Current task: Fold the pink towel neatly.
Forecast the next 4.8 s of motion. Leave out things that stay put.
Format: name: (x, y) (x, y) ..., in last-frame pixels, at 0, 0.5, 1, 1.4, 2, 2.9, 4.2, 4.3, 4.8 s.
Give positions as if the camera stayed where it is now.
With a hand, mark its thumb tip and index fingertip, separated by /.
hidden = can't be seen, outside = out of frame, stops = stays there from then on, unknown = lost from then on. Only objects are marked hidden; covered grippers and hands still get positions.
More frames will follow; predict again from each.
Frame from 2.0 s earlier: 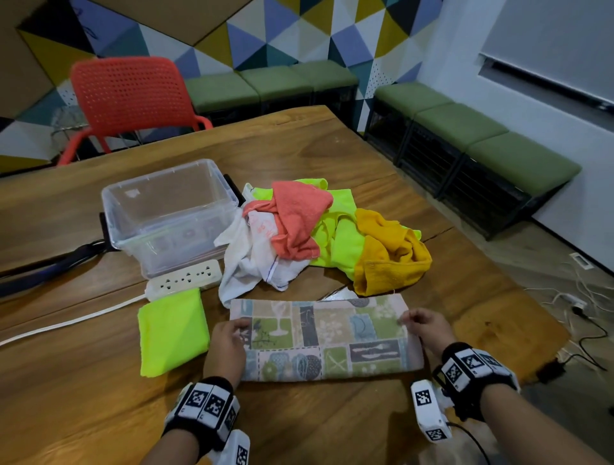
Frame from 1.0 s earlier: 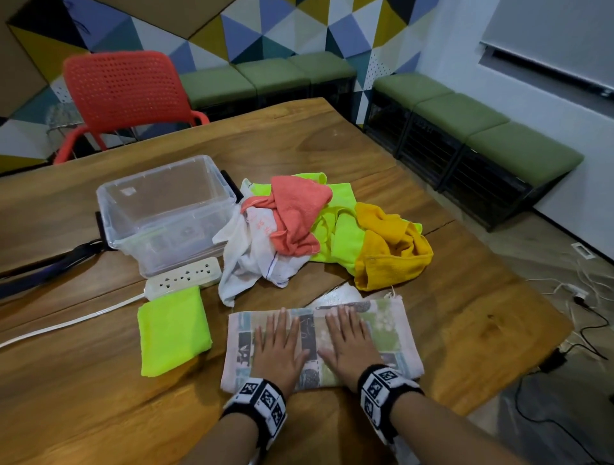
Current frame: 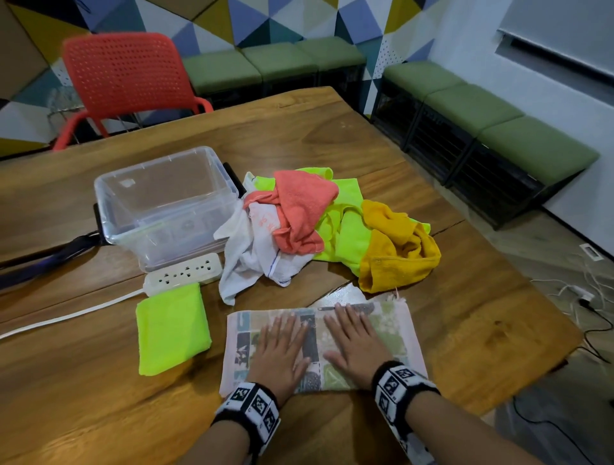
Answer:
pink patterned towel: (321, 347) (325, 352) (321, 354) (311, 360) (318, 353) (334, 358) (337, 323) (312, 319) (258, 324)
left hand: (307, 349)/(301, 317) (251, 343)/(224, 323) (246, 341)/(237, 338) (253, 325)/(247, 317) (287, 345)/(288, 311) (314, 329)/(314, 331) (320, 318)/(314, 285) (299, 313)/(292, 281) (202, 310)/(203, 283)
right hand: (324, 344)/(333, 315) (287, 377)/(285, 317) (287, 380)/(286, 312) (297, 319)/(294, 332) (305, 338)/(311, 326) (324, 311)/(313, 333) (352, 328)/(347, 312) (326, 340)/(319, 334) (254, 323)/(266, 335)

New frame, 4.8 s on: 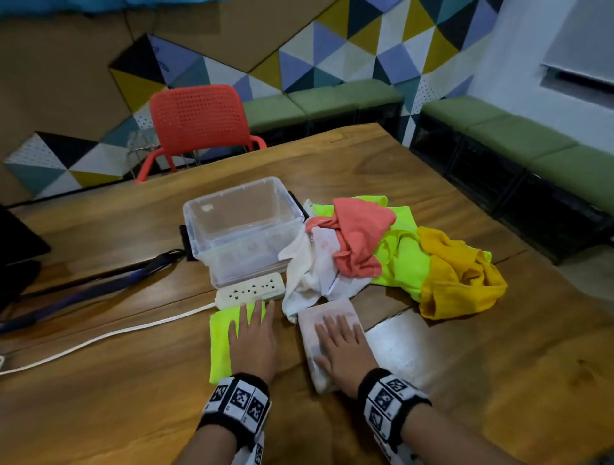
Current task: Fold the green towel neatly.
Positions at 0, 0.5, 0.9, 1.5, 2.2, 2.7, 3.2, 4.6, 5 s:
pink patterned towel: (331, 340) (287, 316) (294, 306) (306, 317) stops
neon green towel: (401, 261) (401, 261) (402, 257) (427, 242) (388, 321) (401, 317) (402, 331) (469, 302) (425, 316)
left hand: (271, 325)/(271, 300) (268, 327)/(254, 312) (332, 323)/(338, 323) (430, 258)/(419, 251) (397, 326)/(384, 293) (393, 312)/(388, 302) (401, 288)/(401, 290) (422, 222)/(442, 234) (345, 225)/(338, 218)
right hand: (318, 342)/(326, 357) (271, 329)/(276, 305) (413, 277)/(408, 273) (448, 219)/(436, 193) (407, 293)/(403, 291) (409, 290)/(405, 280) (393, 310)/(400, 299) (506, 265)/(508, 272) (516, 247)/(502, 242)

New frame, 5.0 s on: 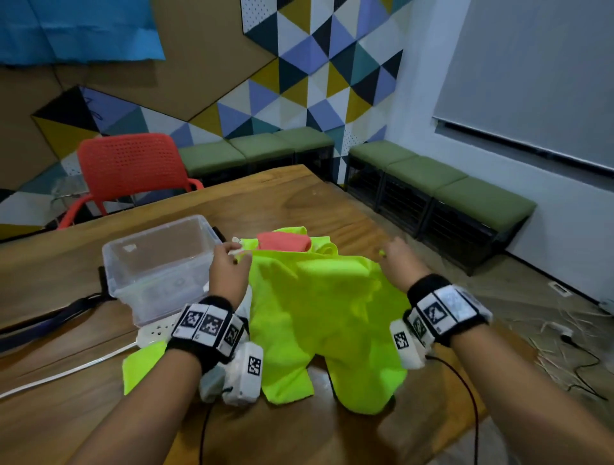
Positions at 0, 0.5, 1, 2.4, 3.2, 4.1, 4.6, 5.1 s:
neon green towel: (324, 321) (313, 348) (314, 354) (299, 315) (286, 319) (280, 319) (288, 289) (272, 338)
left hand: (248, 250)/(243, 244) (282, 309)/(283, 302) (297, 323)/(299, 317) (236, 248)/(242, 246) (219, 290)/(223, 281) (202, 236)/(205, 235) (187, 240)/(191, 240) (171, 299)/(171, 300)
right hand: (383, 255)/(378, 253) (339, 305)/(330, 307) (310, 321)/(309, 320) (348, 256)/(349, 257) (311, 265)/(311, 264) (333, 321)/(333, 321) (379, 289)/(378, 291) (339, 363)/(350, 349)

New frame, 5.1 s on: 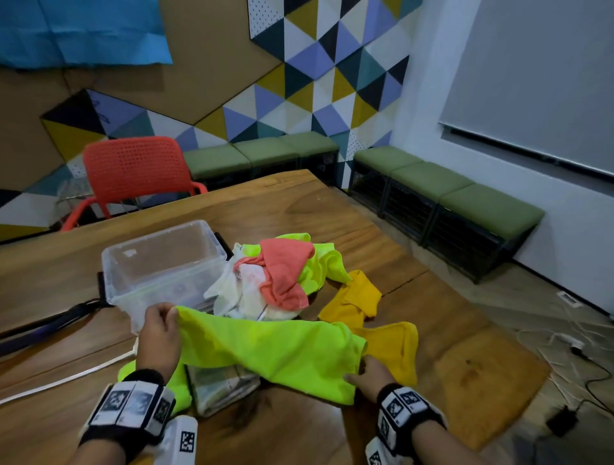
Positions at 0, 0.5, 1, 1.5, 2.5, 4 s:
neon green towel: (273, 350) (275, 353) (282, 329) (304, 315) (309, 343) (303, 399)
left hand: (170, 308)/(169, 309) (182, 307)/(183, 307) (177, 296)/(184, 292) (163, 277)/(163, 270) (191, 298)/(189, 292) (238, 399)/(226, 389)
right hand: (343, 377)/(354, 362) (342, 380)/(356, 382) (389, 293)/(383, 279) (447, 255)/(431, 245) (413, 279)/(409, 275) (344, 348)/(345, 336)

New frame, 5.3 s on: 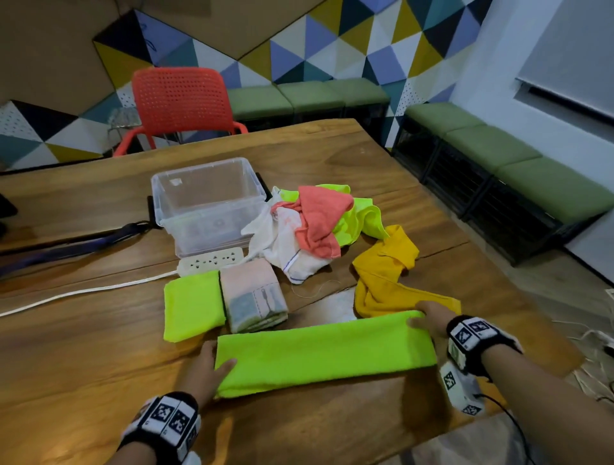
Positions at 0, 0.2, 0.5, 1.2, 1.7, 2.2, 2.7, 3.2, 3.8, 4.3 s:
pink patterned towel: (253, 295) (253, 295) (253, 295) (253, 295) (252, 281) (244, 291) stops
neon green towel: (324, 352) (323, 343) (327, 343) (353, 347) (356, 344) (362, 339) (361, 332) (385, 320) (390, 321) (377, 313)
mustard yellow towel: (393, 279) (393, 279) (393, 279) (393, 279) (393, 279) (407, 268) (388, 227) (380, 233) stops
left hand: (234, 359)/(219, 343) (237, 349)/(215, 336) (236, 339)/(223, 335) (281, 352)/(267, 330) (277, 304)/(289, 293) (321, 338)/(331, 316) (321, 346)/(328, 320) (320, 306)/(330, 281) (302, 299)/(292, 301) (292, 285)/(286, 281)
right hand: (407, 319)/(417, 310) (401, 307)/(415, 293) (410, 319)/(422, 322) (399, 336)/(393, 318) (368, 358)/(355, 321) (390, 309)/(400, 304) (337, 269)/(338, 255) (349, 314)/(342, 290) (347, 334)/(354, 289) (333, 330)/(339, 287)

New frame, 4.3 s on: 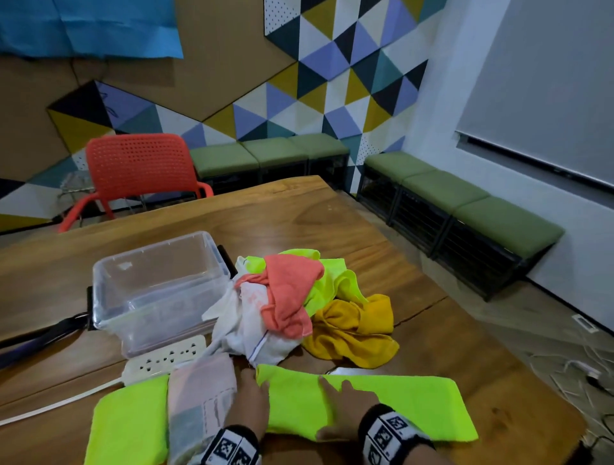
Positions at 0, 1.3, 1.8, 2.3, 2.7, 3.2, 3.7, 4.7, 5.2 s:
neon green towel: (365, 405) (361, 413) (352, 410) (322, 407) (337, 414) (347, 391) (298, 367) (138, 418) (138, 421)
left hand: (264, 381)/(257, 375) (317, 436)/(314, 366) (305, 397)/(297, 384) (297, 402)/(312, 391) (324, 420)/(305, 402) (346, 379)/(329, 358) (287, 362)/(275, 325) (104, 429)/(114, 386) (107, 427)/(118, 385)
right hand: (317, 437)/(319, 373) (344, 397)/(347, 366) (332, 388)/(330, 386) (317, 387)/(325, 383) (352, 410)/(356, 374) (357, 401)/(347, 369) (335, 276)/(309, 277) (161, 404)/(154, 371) (158, 405)/(150, 373)

